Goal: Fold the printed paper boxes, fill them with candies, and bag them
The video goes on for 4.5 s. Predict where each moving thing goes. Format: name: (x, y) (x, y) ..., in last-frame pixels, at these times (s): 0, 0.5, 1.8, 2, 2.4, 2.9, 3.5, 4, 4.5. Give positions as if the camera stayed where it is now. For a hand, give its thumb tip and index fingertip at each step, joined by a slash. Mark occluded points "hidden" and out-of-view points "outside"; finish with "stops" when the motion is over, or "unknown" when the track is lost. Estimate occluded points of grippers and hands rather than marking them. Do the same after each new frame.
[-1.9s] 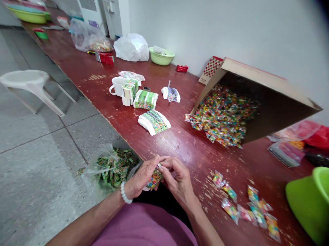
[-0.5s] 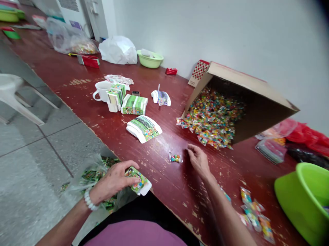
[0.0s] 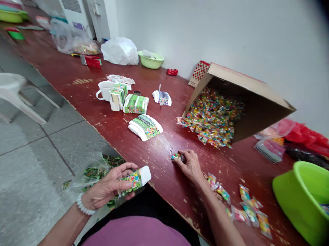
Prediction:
green printed paper box: (133, 181) (134, 178) (145, 185) (146, 184) (144, 189) (146, 190) (141, 192) hidden hidden
left hand: (134, 183)/(136, 169) (140, 178)/(140, 172) (149, 165)/(156, 171) (151, 169)/(155, 165) (151, 168)/(159, 167) (151, 168)/(160, 169) (145, 170)/(149, 171) (112, 146)/(116, 141) (150, 135)/(147, 130)
right hand: (176, 158)/(178, 152) (177, 159)/(177, 159) (156, 178)/(154, 178) unknown

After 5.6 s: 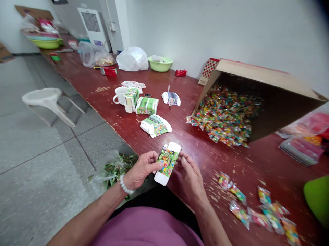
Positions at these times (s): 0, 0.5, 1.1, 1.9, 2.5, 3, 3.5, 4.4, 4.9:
green printed paper box: (167, 163) (166, 181) (167, 176) (170, 173) (166, 182) (163, 179) (166, 180) (165, 182) (167, 175)
left hand: (167, 166)/(159, 166) (170, 193)/(184, 187) (178, 192)/(177, 190) (170, 171)/(168, 157) (170, 174)/(168, 169) (167, 163)/(175, 162) (169, 164)/(180, 169) (171, 165)/(178, 167) (172, 160)/(176, 159)
right hand: (181, 157)/(175, 153) (174, 165)/(169, 160) (170, 177)/(167, 163) (177, 166)/(178, 159) (174, 168)/(174, 162) (175, 170)/(173, 176) (175, 166)/(176, 170) (175, 171)/(174, 175) (173, 168)/(170, 166)

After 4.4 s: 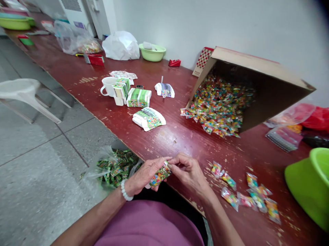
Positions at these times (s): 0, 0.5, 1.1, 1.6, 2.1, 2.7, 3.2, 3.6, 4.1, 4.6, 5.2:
green printed paper box: (159, 176) (161, 168) (154, 153) (148, 167) (148, 162) (161, 169) (156, 169) (156, 172) (155, 174) (155, 172) (153, 173)
clear candy packet: hidden hidden (199, 135) (195, 138) (192, 142) hidden hidden hidden hidden hidden hidden
left hand: (165, 159)/(173, 160) (166, 153)/(170, 152) (156, 148)/(153, 142) (145, 167)/(150, 157) (152, 167)/(151, 162) (167, 178)/(171, 164) (162, 154)/(166, 159) (162, 156)/(166, 154) (161, 157)/(166, 158) (160, 154)/(170, 159) (152, 152)/(160, 157)
right hand: (169, 164)/(168, 168) (167, 161)/(164, 160) (199, 138)/(197, 134) (196, 138)/(198, 132) (195, 138)/(195, 143) (172, 159)/(171, 162) (166, 165)/(165, 166) (163, 166)/(164, 161) (162, 166)/(162, 164) (162, 162)/(161, 165) (155, 180)/(155, 157)

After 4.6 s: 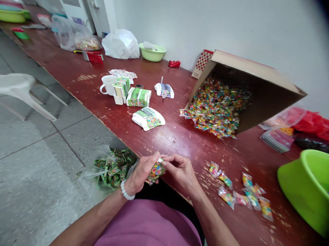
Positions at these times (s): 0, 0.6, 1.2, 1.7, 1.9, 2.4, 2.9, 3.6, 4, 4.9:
green printed paper box: (151, 118) (151, 118) (151, 118) (151, 119) (152, 118) (158, 121) (157, 172) stops
left hand: (160, 153)/(169, 159) (153, 151)/(160, 157) (117, 157)/(115, 148) (153, 128)/(150, 119) (154, 128)/(150, 117) (157, 128)/(152, 118) (160, 174)/(168, 180) (161, 186)/(174, 182) (163, 182)/(163, 189) (171, 175)/(169, 179)
right hand: (163, 162)/(161, 164) (154, 179)/(155, 156) (156, 163)/(159, 149) (158, 162)/(155, 156) (158, 162)/(155, 156) (164, 154)/(168, 145) (166, 161)/(163, 158) (163, 168)/(169, 144) (166, 171)/(164, 167) (168, 162)/(168, 170)

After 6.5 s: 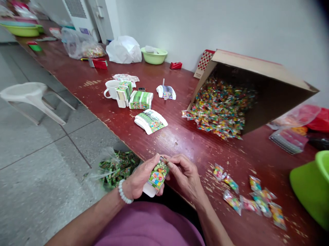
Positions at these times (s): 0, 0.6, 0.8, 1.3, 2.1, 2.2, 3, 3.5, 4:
green printed paper box: (157, 176) (162, 175) (161, 176) (162, 168) (151, 161) (151, 160) (140, 154) (152, 156) (151, 160)
clear packet of orange candy: hidden hidden hidden hidden (176, 120) (176, 120) (173, 128) (167, 153) (168, 159)
left hand: (160, 154)/(170, 160) (166, 157)/(175, 170) (166, 157)/(175, 161) (168, 154)/(171, 154) (152, 158)/(150, 154) (152, 157)/(147, 155) (148, 151)/(149, 149) (165, 154)/(159, 150) (165, 159)/(159, 153)

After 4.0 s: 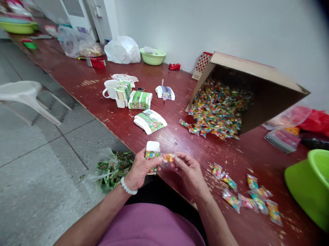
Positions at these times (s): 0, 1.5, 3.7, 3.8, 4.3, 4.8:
green printed paper box: (152, 159) (161, 166) (151, 174) (149, 174) (144, 178) hidden
clear packet of orange candy: (169, 158) (166, 164) hidden hidden hidden hidden
left hand: (166, 159)/(159, 153) (167, 176)/(167, 166) (157, 156)/(166, 157) (157, 157)/(164, 155) (143, 157)/(151, 161) (140, 133)/(139, 126)
right hand: (175, 158)/(173, 156) (172, 164)/(163, 162) unknown

